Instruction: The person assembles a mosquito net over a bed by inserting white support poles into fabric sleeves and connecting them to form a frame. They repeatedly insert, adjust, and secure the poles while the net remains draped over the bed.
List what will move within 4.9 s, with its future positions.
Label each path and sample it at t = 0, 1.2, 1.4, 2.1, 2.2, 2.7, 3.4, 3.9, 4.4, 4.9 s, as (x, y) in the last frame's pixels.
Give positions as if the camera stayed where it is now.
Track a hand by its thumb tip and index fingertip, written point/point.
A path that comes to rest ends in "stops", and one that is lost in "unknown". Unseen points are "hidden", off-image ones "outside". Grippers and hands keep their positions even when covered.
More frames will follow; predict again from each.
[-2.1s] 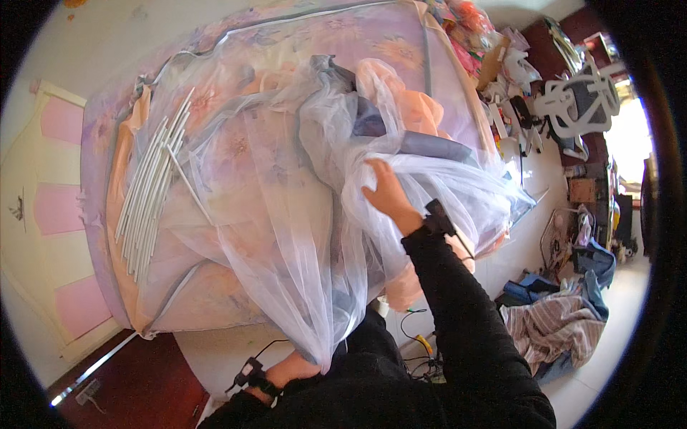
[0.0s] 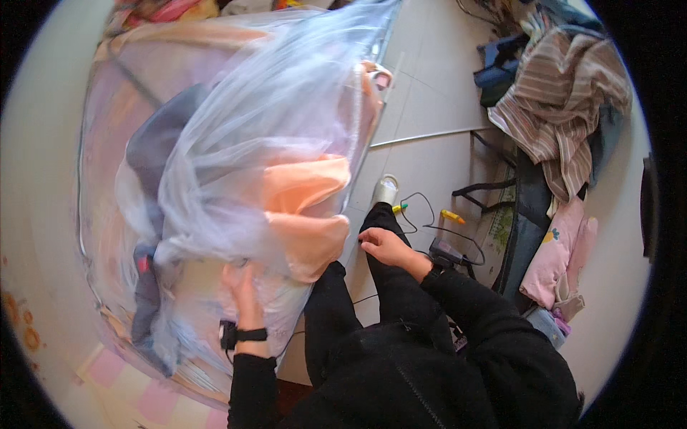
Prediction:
left hand: (246, 273)/(231, 265) (295, 130)/(290, 127) (290, 105)/(286, 115) (295, 112)/(289, 118) (296, 111)/(289, 117) (311, 109)/(293, 109) (322, 163)/(294, 126) (307, 156)/(277, 121) (298, 151)/(268, 121) (303, 154)/(276, 120)
right hand: (364, 245)/(362, 236) (391, 204)/(390, 205) (391, 217)/(389, 219) (389, 284)/(386, 291) (388, 289)/(384, 295) (409, 269)/(404, 273) (402, 302)/(404, 299) (412, 281)/(413, 275) stops

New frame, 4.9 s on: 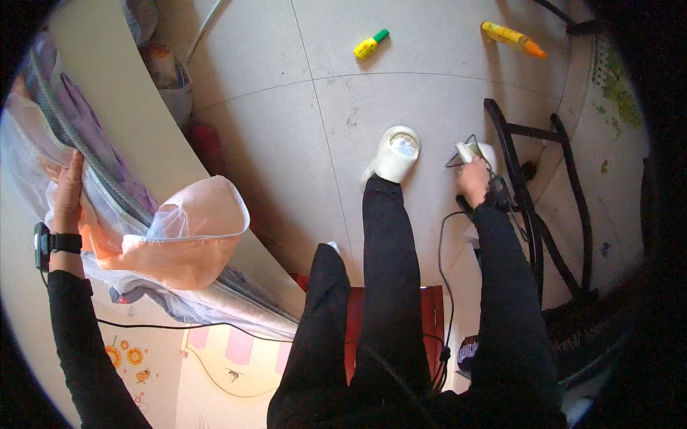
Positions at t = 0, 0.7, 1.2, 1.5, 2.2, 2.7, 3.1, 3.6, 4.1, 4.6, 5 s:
white mosquito net with peach and gray trim: (113, 241) (113, 241) (113, 241) (113, 241) (113, 241) (113, 241) (113, 241) (113, 241) (113, 241) (81, 117) (14, 167)
white slipper: (477, 156) (343, 158) (348, 174) stops
left hand: (82, 152)/(49, 154) (101, 136)/(54, 149) (127, 192)/(74, 169) (281, 360)/(264, 343) (275, 388)/(268, 372) (229, 386)/(224, 368) (108, 341)/(110, 320) (51, 314)/(63, 306) unknown
right hand: (467, 168)/(470, 164) (449, 213)/(447, 206) (461, 258)/(455, 252) (430, 233)/(424, 223) outside unknown

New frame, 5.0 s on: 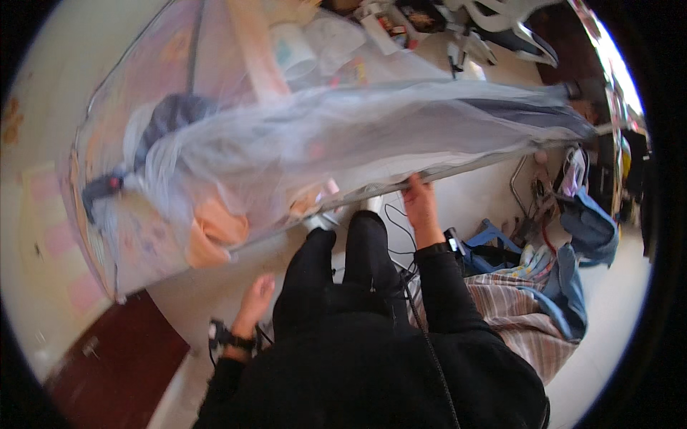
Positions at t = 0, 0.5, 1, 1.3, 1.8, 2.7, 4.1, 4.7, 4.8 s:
white mosquito net with peach and gray trim: (252, 156) (278, 156) (286, 149) (285, 147) (273, 146) (281, 149) (244, 156) (275, 138) (279, 136)
long white support pole: (462, 168) (416, 231) (468, 216) (460, 243) (418, 210) (379, 232) (399, 204) (374, 222) (378, 224)
left hand: (273, 284)/(271, 279) (320, 202)/(334, 207) (304, 197)/(318, 186) (311, 197)/(317, 194) (282, 204)/(291, 199) (297, 197)/(301, 197) (329, 190)/(333, 188) (300, 205)/(312, 193) (301, 206)/(313, 194)
right hand: (415, 175)/(415, 172) (391, 197)/(384, 228) (411, 193)/(400, 231) (407, 235)/(399, 260) (460, 207)/(447, 190) (511, 265)/(453, 236) (368, 235)/(387, 228) (331, 222)/(334, 235) (331, 222)/(332, 236)

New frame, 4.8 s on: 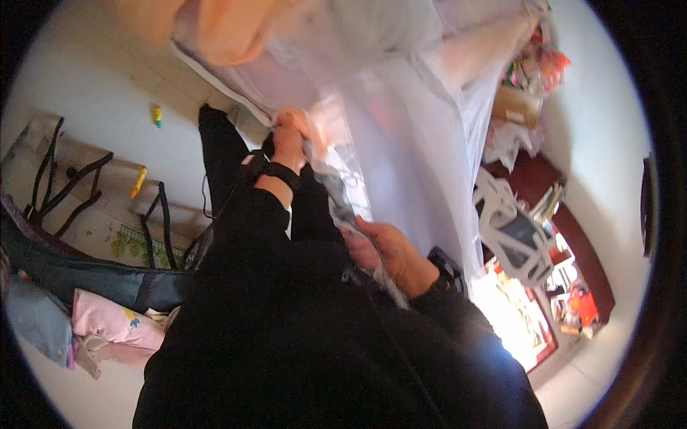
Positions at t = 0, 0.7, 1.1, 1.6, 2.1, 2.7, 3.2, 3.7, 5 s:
white mosquito net with peach and gray trim: (381, 70) (374, 74) (381, 64) (378, 60) (367, 56) (365, 60) (360, 35) outside hidden
long white support pole: (370, 257) (368, 256) (368, 250) (383, 252) (385, 244) (382, 242) (394, 243) (456, 320) hidden
left hand: (283, 111)/(298, 114) (298, 105)/(302, 102) (306, 108)/(312, 105) (325, 141)/(331, 136) (281, 110)/(295, 106) (292, 119)/(303, 122) (313, 132)/(311, 132) (460, 368)/(490, 343) unknown
right hand: (355, 218)/(346, 232) (353, 214)/(354, 236) (364, 226)/(361, 246) (372, 224)/(363, 243) (384, 232)/(380, 248) (376, 232)/(377, 252) (379, 234)/(383, 236) (339, 220)/(340, 207) unknown

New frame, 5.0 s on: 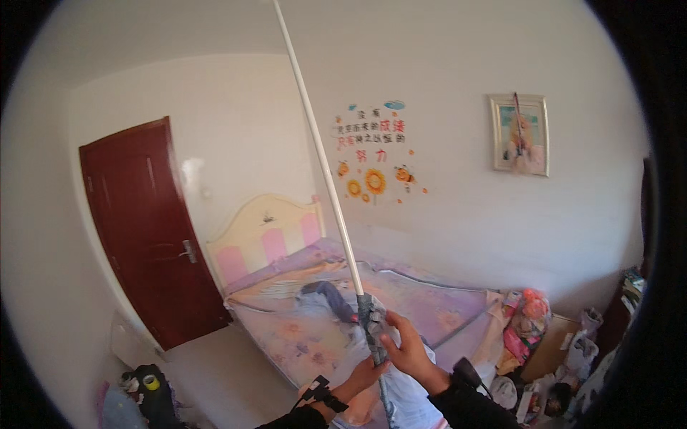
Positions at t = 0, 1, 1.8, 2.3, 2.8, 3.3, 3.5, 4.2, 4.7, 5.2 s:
white mosquito net with peach and gray trim: (365, 327) (296, 330) (290, 291) (278, 282) (268, 275) (239, 230) (236, 224) (250, 230) (273, 259) (292, 287)
long white support pole: (356, 279) (329, 294) (299, 297) (266, 281) (251, 287) (216, 241) (212, 237) (224, 243) (243, 274) (254, 311)
small white plastic pole connector: (276, 4) hidden hidden (229, 218) (231, 250) (213, 239) (212, 234) (229, 243) (240, 249) (240, 249)
left hand: (389, 362)/(385, 358) (222, 350)/(227, 352) (206, 320)/(210, 323) (209, 291)/(209, 290) (212, 242)/(212, 229) (211, 239)/(212, 237) (208, 237)/(210, 235) (230, 243)/(229, 245) (234, 247)/(238, 254) (225, 280)/(229, 279)
right hand: (386, 337)/(392, 317) (322, 303)/(327, 304) (298, 313)/(297, 309) (267, 297)/(270, 298) (247, 295)/(251, 297) (214, 241)/(214, 246) (210, 235)/(209, 240) (221, 241)/(223, 245) (228, 259)/(230, 262) (227, 279)/(230, 280)

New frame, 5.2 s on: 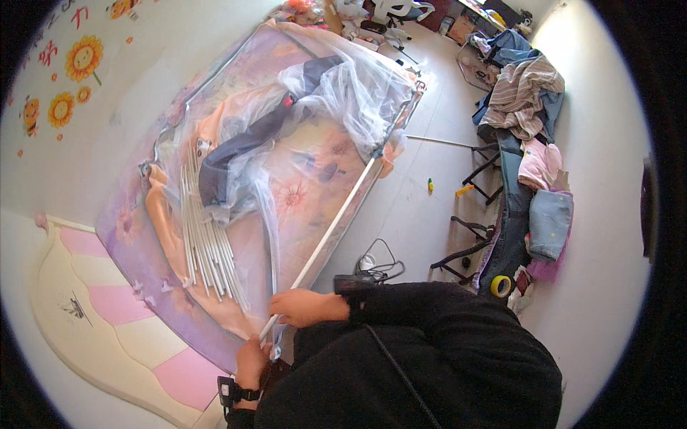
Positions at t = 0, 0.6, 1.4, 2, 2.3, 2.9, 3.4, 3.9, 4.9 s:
white mosquito net with peach and gray trim: (284, 139) (340, 106) (356, 94) (361, 86) (358, 86) (353, 84) (358, 87) (362, 82) (366, 79)
long white support pole: (343, 209) (369, 162) (394, 127) (406, 120) (402, 119) (396, 123) (391, 132) (395, 123) (408, 103)
left hand: (270, 345)/(259, 340) (329, 244)/(316, 243) (375, 151)/(373, 164) (395, 173)/(382, 174) (388, 166)/(374, 165) (372, 172)/(365, 180) (384, 154)/(371, 157) (377, 158)/(361, 158) (381, 124)/(375, 125)
right hand: (284, 321)/(280, 314) (443, 207)/(439, 207) (439, 120)/(439, 126) (408, 101)/(405, 109) (399, 115)/(396, 125) (387, 120)/(383, 129) (373, 136)/(372, 142) (410, 103)/(409, 105) (413, 87)/(413, 89)

